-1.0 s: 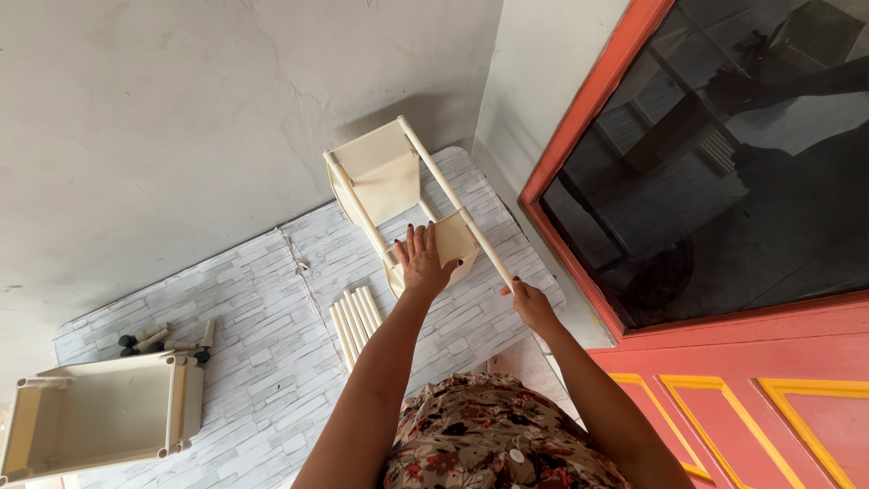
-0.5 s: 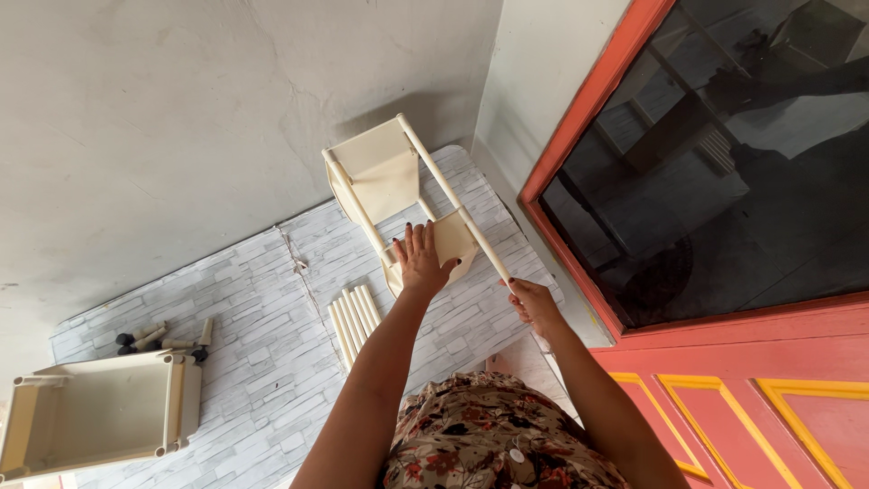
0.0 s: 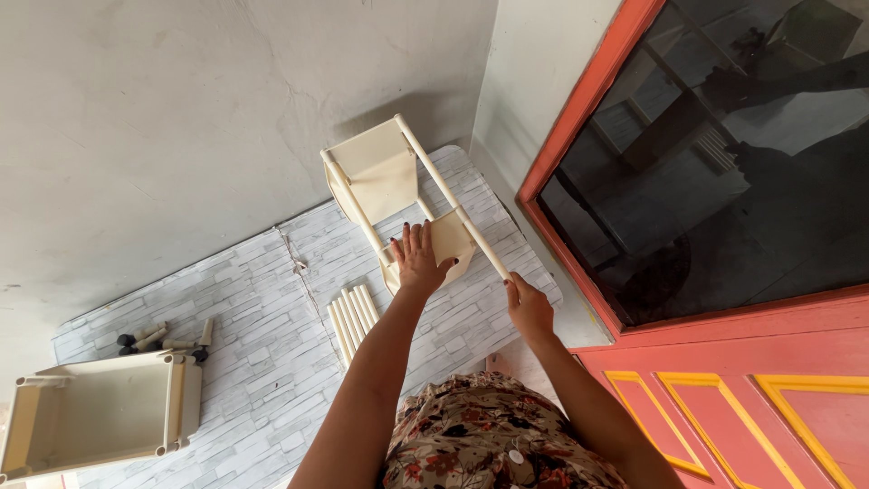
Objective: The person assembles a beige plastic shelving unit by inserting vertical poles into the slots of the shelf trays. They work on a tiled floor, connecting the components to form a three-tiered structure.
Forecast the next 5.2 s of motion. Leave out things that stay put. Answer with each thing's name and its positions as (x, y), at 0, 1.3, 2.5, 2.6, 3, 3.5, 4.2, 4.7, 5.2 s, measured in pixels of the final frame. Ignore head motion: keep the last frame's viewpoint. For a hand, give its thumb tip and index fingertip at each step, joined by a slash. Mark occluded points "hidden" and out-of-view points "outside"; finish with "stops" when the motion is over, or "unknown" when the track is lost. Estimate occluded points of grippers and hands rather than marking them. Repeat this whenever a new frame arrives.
beige plastic pole: (490, 254) (490, 256) (438, 332) (424, 332) (392, 313) (377, 302) (403, 321) stops
beige plastic shelving unit: (398, 204) (399, 205) (418, 197) (418, 197) (418, 197) (418, 197) (418, 197) (421, 209) (416, 218)
left hand: (454, 262)/(425, 222) (444, 270)/(422, 225) (351, 315)/(329, 285) (341, 330)/(316, 302) (346, 332)/(322, 307) (342, 327)/(319, 304) (382, 237)/(388, 238) (408, 231)/(414, 238) (413, 240)/(424, 243)
right hand: (506, 285)/(507, 277) (510, 291)/(511, 274) (460, 359)/(458, 350) (440, 357)/(441, 348) (400, 330)/(406, 328) (390, 313)/(396, 311) (453, 289)/(455, 286) (465, 281)/(444, 235) (463, 283)/(431, 243)

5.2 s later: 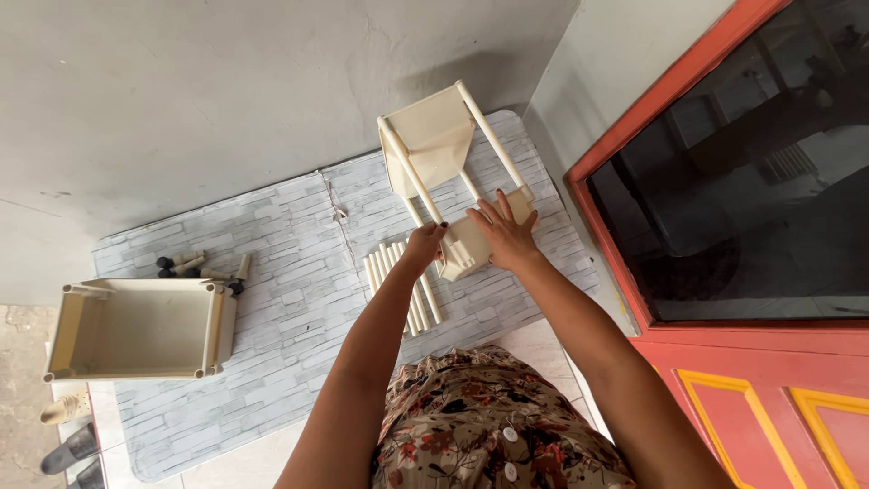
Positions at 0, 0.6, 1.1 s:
beige plastic shelving unit: (454, 185) (461, 207) (462, 209)
left hand: (458, 204)/(466, 210) (440, 220)/(454, 222) (422, 203)/(441, 211)
right hand: (496, 258)/(469, 211) (481, 294)/(483, 240) (450, 285)/(459, 257)

